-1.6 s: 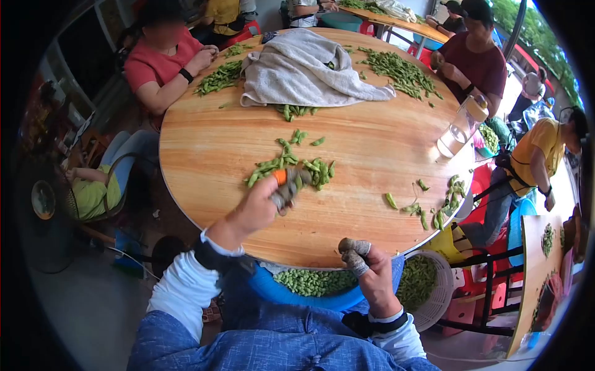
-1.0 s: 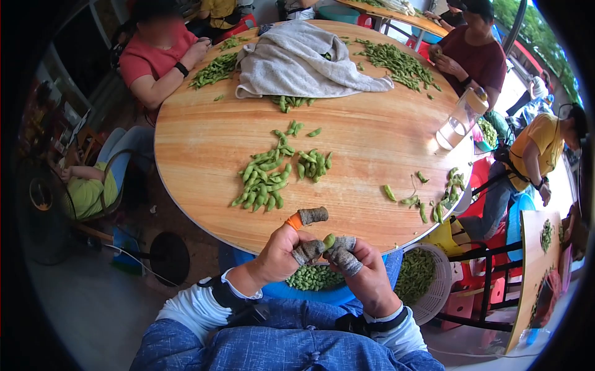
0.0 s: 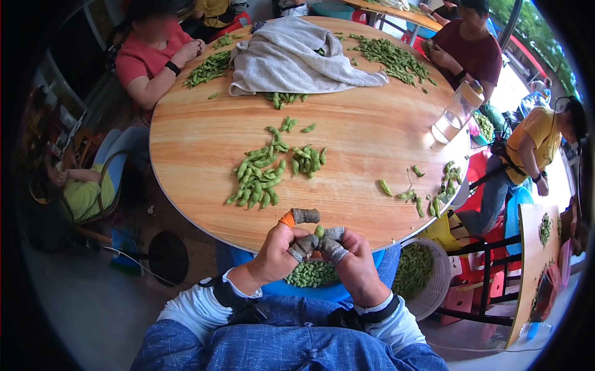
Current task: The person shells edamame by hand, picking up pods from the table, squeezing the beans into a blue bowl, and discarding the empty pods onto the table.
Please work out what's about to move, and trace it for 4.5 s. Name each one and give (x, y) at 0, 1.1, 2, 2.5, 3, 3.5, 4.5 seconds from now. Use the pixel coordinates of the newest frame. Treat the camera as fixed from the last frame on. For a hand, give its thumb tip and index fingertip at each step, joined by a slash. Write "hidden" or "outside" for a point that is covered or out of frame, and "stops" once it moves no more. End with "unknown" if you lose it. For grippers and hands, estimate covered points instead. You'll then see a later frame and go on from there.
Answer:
green edamame pod: (320, 232) (323, 240) (311, 241) (325, 237) (379, 216) (397, 201) (397, 201)
green edamame pod: hidden hidden hidden hidden hidden (299, 167) (324, 238)
left hand: (315, 239)/(320, 229) (321, 255)/(317, 250) (308, 247)/(315, 248) (314, 245)/(318, 238) (313, 243)/(311, 239) (289, 178)/(292, 173) (319, 242)/(321, 225)
right hand: (323, 240)/(317, 237) (329, 252)/(323, 241) (320, 254)/(318, 247) (334, 241)/(332, 240) (386, 224)/(400, 199) (380, 236)/(381, 225) (331, 245)/(325, 242)

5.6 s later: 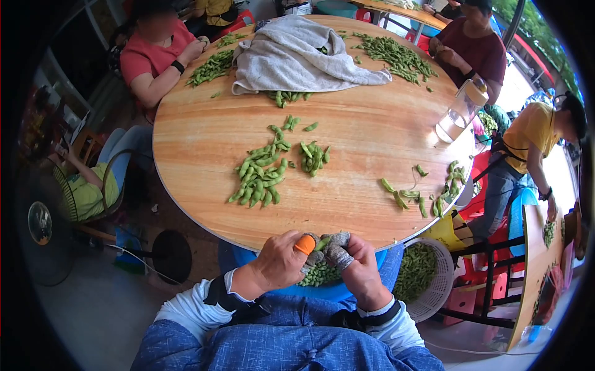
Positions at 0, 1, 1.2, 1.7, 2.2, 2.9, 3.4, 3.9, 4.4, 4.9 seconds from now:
green edamame pod: (323, 243) (309, 249) (372, 228) hidden hidden hidden hidden hidden hidden hidden
green edamame pod: hidden hidden hidden hidden (289, 165) (319, 246) (318, 253) (316, 251) (319, 244) (321, 245)
left hand: (312, 256)/(314, 242) (308, 254)/(316, 252) (306, 263)/(318, 261) (288, 155)/(294, 146) (295, 179)/(294, 172) (305, 257)/(308, 242) (292, 263)/(298, 250) (298, 262)/(301, 250) (312, 257)/(312, 248) (310, 260)/(305, 248)
right hand: (328, 248)/(323, 242) (322, 257)/(319, 251) (378, 231)/(379, 224) (387, 241)/(390, 227) (347, 242)/(348, 225) (337, 247)/(329, 236) (333, 250)/(327, 246) stops

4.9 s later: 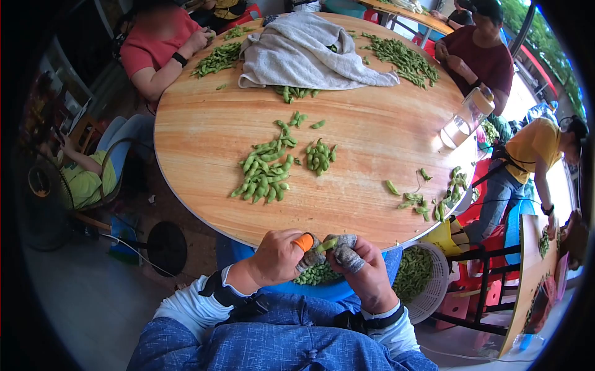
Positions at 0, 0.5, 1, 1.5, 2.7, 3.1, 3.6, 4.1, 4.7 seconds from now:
green edamame pod: (326, 245) (327, 244) (327, 239) (327, 236) (323, 236) (331, 245) (330, 241) (319, 235) (323, 240)
left hand: (314, 259)/(310, 247) (318, 249)/(316, 245) (316, 244)/(321, 251) (314, 254)/(316, 246) (321, 251)/(329, 242) (325, 243)/(333, 237) (312, 241)/(314, 231) (319, 235)/(319, 228) (320, 245)/(324, 237)
right hand: (342, 251)/(330, 242) (328, 254)/(323, 243) (335, 247)/(330, 242) (331, 246)/(323, 242) (332, 245)/(326, 239) (338, 250)/(332, 248) (337, 245)/(332, 243) (329, 248)/(326, 233) (336, 251)/(339, 248)

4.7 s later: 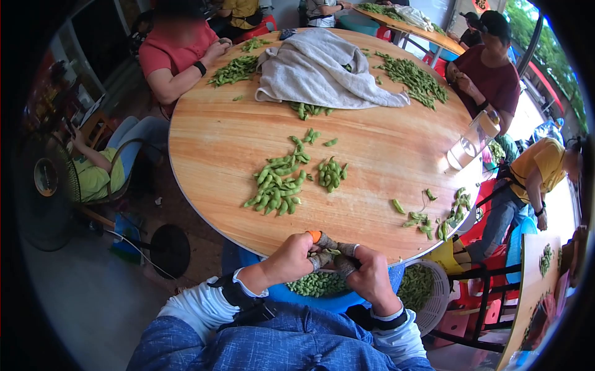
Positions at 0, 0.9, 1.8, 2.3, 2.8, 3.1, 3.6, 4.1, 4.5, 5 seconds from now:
green edamame pod: (330, 253) (398, 223) stops
green edamame pod: hidden hidden hidden (335, 258) (329, 259) (334, 264) (338, 260) (339, 257) (333, 251) (326, 247)
left hand: (327, 258)/(332, 250) (314, 265)/(311, 260) (305, 181)/(301, 176) (324, 261)/(331, 248) (320, 270)/(323, 276) (328, 276)/(330, 269) (324, 272)/(324, 264) (320, 269)/(323, 262) (327, 268)/(321, 261) (322, 255)/(320, 257)
right hand: (342, 264)/(345, 261) (415, 248)/(421, 238) (359, 261)/(364, 243) (330, 267)/(330, 248) (342, 263)/(341, 250) (346, 272)/(335, 262) (346, 267)/(338, 263) (344, 265)/(338, 261) (336, 257)/(332, 255) (333, 257)/(328, 250)

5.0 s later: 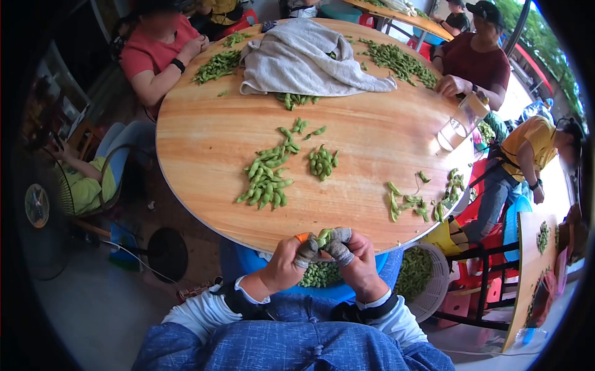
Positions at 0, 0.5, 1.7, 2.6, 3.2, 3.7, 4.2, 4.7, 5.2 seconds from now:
green edamame pod: (324, 237) (329, 236) (318, 232) (335, 241) (342, 244) hidden hidden hidden hidden
left hand: (321, 245)/(318, 247) (316, 257)/(318, 243) (312, 240)/(321, 245) (333, 240)/(335, 242) (341, 241)/(345, 240) (326, 272)/(332, 268) (351, 255)/(356, 245) stops
right hand: (332, 246)/(326, 239) (338, 241)/(333, 236) (328, 242)/(324, 239) (359, 256)/(356, 246) (366, 264)/(365, 255) (455, 244)/(460, 233) (403, 207)/(401, 193) (468, 231)/(464, 230) (435, 214)/(442, 198)

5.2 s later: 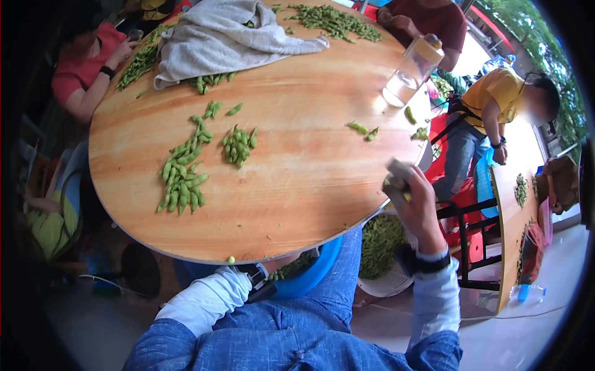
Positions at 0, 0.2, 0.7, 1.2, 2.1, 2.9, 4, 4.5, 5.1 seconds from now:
green edamame pod: hidden hidden hidden hidden hidden hidden hidden (179, 111) (255, 268)
left hand: (299, 243)/(304, 233) (293, 246)/(298, 236) (345, 265)/(357, 253) (367, 286)/(367, 279) (202, 271)/(199, 245) unknown
right hand: (386, 188)/(392, 167) (358, 155)/(352, 143) (441, 179)/(442, 161) (398, 146)/(394, 138) (350, 235)/(357, 228) (311, 193)/(308, 180) (264, 105)/(265, 102) (249, 119)/(248, 118) (275, 280)/(261, 258)

